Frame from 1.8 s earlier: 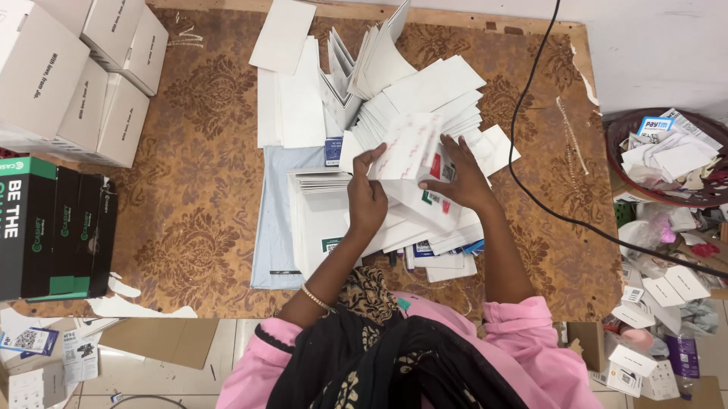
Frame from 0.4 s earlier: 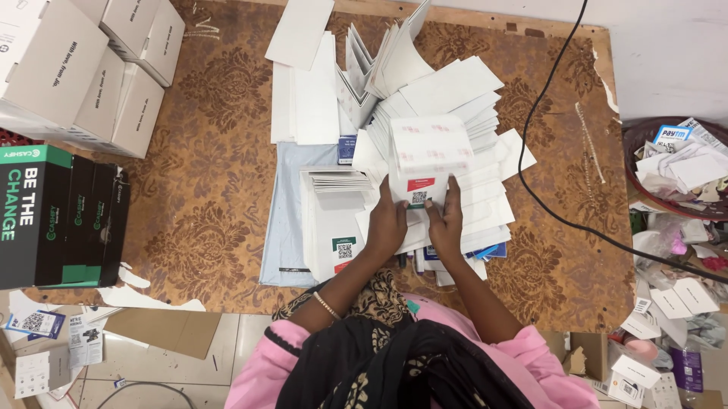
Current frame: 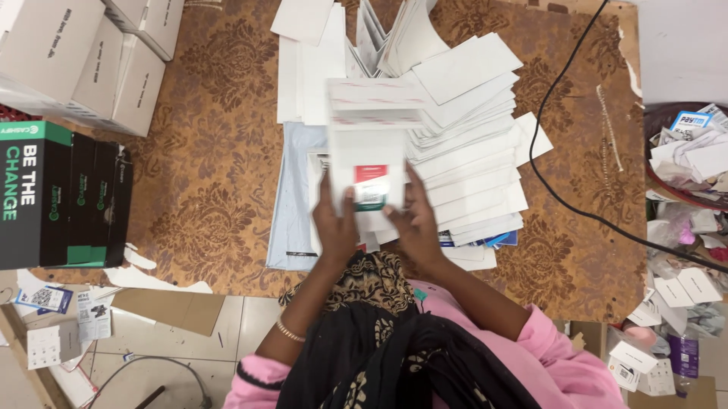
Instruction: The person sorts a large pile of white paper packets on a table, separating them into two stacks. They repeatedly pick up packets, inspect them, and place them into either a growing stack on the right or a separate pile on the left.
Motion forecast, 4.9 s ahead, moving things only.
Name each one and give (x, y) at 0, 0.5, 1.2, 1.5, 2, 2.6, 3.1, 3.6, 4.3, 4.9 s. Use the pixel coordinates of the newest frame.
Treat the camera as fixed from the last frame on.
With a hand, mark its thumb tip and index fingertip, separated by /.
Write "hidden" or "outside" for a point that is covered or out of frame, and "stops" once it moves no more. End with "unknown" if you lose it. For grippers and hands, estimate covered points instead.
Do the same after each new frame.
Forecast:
white packets with QR sticker: (370, 159) (308, 189) (483, 172) (542, 167) (578, 133) (587, 133) (593, 120) stops
thick stack of white QR packets: (317, 187) (317, 187) (317, 187) (317, 187) (317, 187) (317, 187) (317, 187) (351, 209) (371, 154) (446, 169)
left hand: (348, 188)/(334, 164) (293, 213)/(284, 195) (471, 204)/(457, 170) (522, 199)/(513, 176) (544, 172)/(545, 144) (536, 186)/(557, 159) (455, 186)/(471, 174) (349, 173)/(313, 135) (350, 112)/(333, 95) (427, 187)/(419, 153)
right hand: (384, 208)/(407, 166) (339, 237)/(350, 183) (493, 218)/(500, 197) (551, 212)/(556, 200) (578, 167)/(589, 159) (548, 175)/(592, 157) (484, 198)/(482, 192) (420, 215)/(419, 199) (426, 198)/(428, 183) (434, 200)/(482, 175)

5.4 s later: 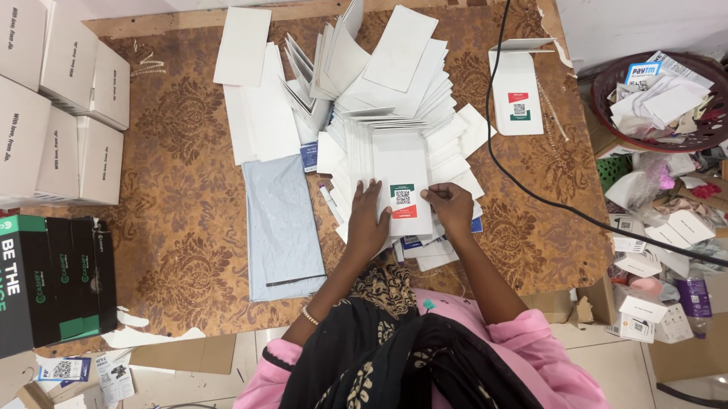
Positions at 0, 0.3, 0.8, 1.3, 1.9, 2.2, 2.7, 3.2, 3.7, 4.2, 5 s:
white packets with QR sticker: (402, 182) (406, 177) (420, 177) (435, 182) (427, 179) (441, 177) (529, 141) (522, 115) (522, 103) (517, 92) (517, 92)
left hand: (388, 209)/(377, 183) (401, 219)/(390, 182) (393, 207)/(377, 181) (404, 216)/(383, 184) (416, 218)/(402, 186) (436, 221)/(424, 184) (505, 204)/(498, 166) (500, 195)/(491, 159) (500, 190)/(492, 151) (492, 197)/(498, 180) (404, 214)/(378, 176)
right hand: (421, 193)/(430, 190) (408, 206)/(436, 181) (439, 197)/(443, 188) (453, 199)/(456, 190) (437, 205)/(446, 191) (461, 200)/(460, 193) (540, 173)/(540, 166) (507, 166)/(545, 132) (510, 151)/(542, 122) (505, 171)/(531, 154) (421, 196)/(427, 195)

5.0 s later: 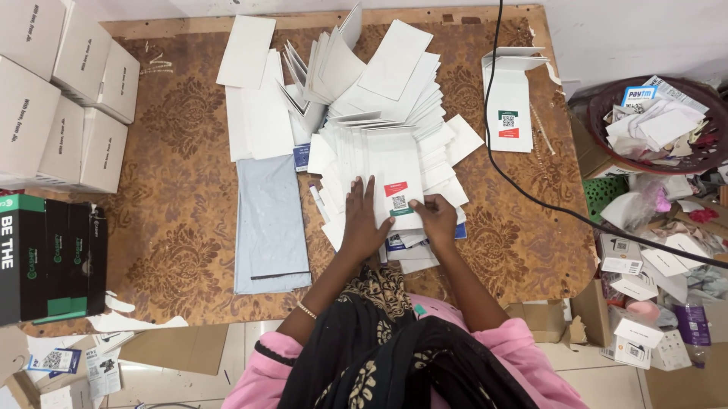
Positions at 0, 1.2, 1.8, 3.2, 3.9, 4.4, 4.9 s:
white packets with QR sticker: (395, 180) (409, 180) (414, 188) (515, 108) (516, 102) stops
white packets with QR sticker: hidden hidden hidden (378, 181) (378, 181) (381, 174) (411, 179)
left hand: (392, 219)/(369, 180) (390, 218)/(377, 183) (407, 221)/(396, 192) (494, 198)/(482, 157) (475, 196)/(473, 181) (384, 213)/(366, 187) (383, 225)/(363, 194)
right hand: (411, 202)/(418, 202) (426, 204)/(426, 195) (436, 215)/(443, 196) (486, 155)/(526, 134) (499, 179)/(528, 165) (394, 209)/(417, 189) (439, 200)/(438, 201)

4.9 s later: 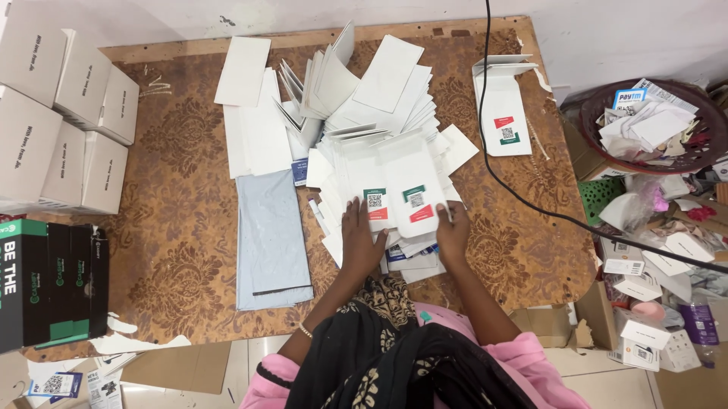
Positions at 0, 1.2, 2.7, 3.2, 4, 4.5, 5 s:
white packets with QR sticker: (411, 184) (399, 187) (514, 154) (513, 122) (508, 122) (507, 118) (506, 116)
left hand: (384, 231)/(363, 201) (392, 234)/(374, 203) (494, 213)/(493, 180) (494, 193)/(490, 152) (496, 156)/(477, 128) (501, 143)/(474, 114) (502, 144)/(473, 115)
right hand: (439, 203)/(438, 205) (415, 210)/(424, 205) (528, 186)/(533, 179) (524, 150)/(533, 147) (498, 162)/(530, 143) (488, 164)/(529, 139) (487, 159)/(527, 135)

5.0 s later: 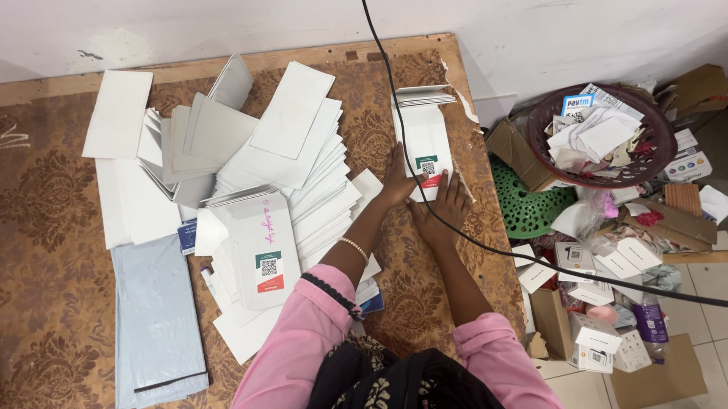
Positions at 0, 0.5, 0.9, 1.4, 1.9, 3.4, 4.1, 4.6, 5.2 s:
white packets with QR sticker and pink writing: (264, 250) (264, 250) (264, 250) (264, 250) (262, 246) (328, 229) (313, 244) (286, 259) (358, 233)
left hand: (428, 176)/(398, 143) (427, 175)/(397, 143) (420, 202)/(411, 174) (330, 268)/(330, 248) (275, 283)/(254, 256) (280, 292)/(277, 273) (335, 296)/(345, 278) (273, 264)/(232, 238) (342, 276)/(331, 242)
right hand: (406, 199)/(447, 172) (408, 200)/(448, 173) (418, 199)/(455, 176) (409, 231)/(427, 226) (286, 281)/(314, 251) (357, 256)/(358, 244) (346, 268)/(350, 252) (338, 286)/(338, 264) (387, 259)/(394, 240)

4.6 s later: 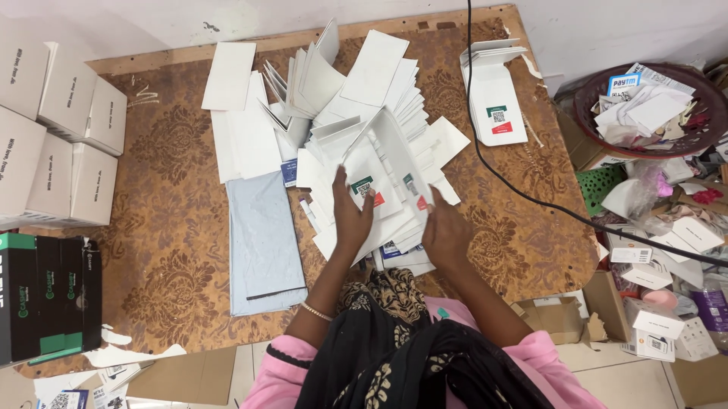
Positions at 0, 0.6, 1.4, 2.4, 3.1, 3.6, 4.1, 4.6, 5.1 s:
thick stack of white QR packets: (353, 170) (353, 170) (353, 170) (353, 170) (353, 170) (353, 170) (353, 170) (351, 165) (408, 185)
white packets with QR sticker and pink writing: (400, 165) (445, 166) (506, 126) (498, 105) (500, 99) stops
white packet with QR sticker: hidden hidden (367, 176) (367, 176) (367, 176) (362, 175) (412, 164) (412, 167) (419, 141)
left hand: (371, 190)/(337, 167) (425, 210)/(416, 179) (498, 205)/(482, 161) (496, 188)/(475, 144) (442, 206)/(444, 193) (386, 225)/(373, 196) (383, 219)/(358, 189) (383, 208)/(364, 182) (422, 231)/(433, 213)
right hand: (432, 204)/(432, 185) (464, 198)/(469, 184) (518, 158)/(538, 146) (501, 157)/(523, 130) (502, 182)/(510, 173) (388, 207)/(398, 193) (440, 193)/(442, 189) (433, 197)/(434, 190) (440, 200)/(437, 189)

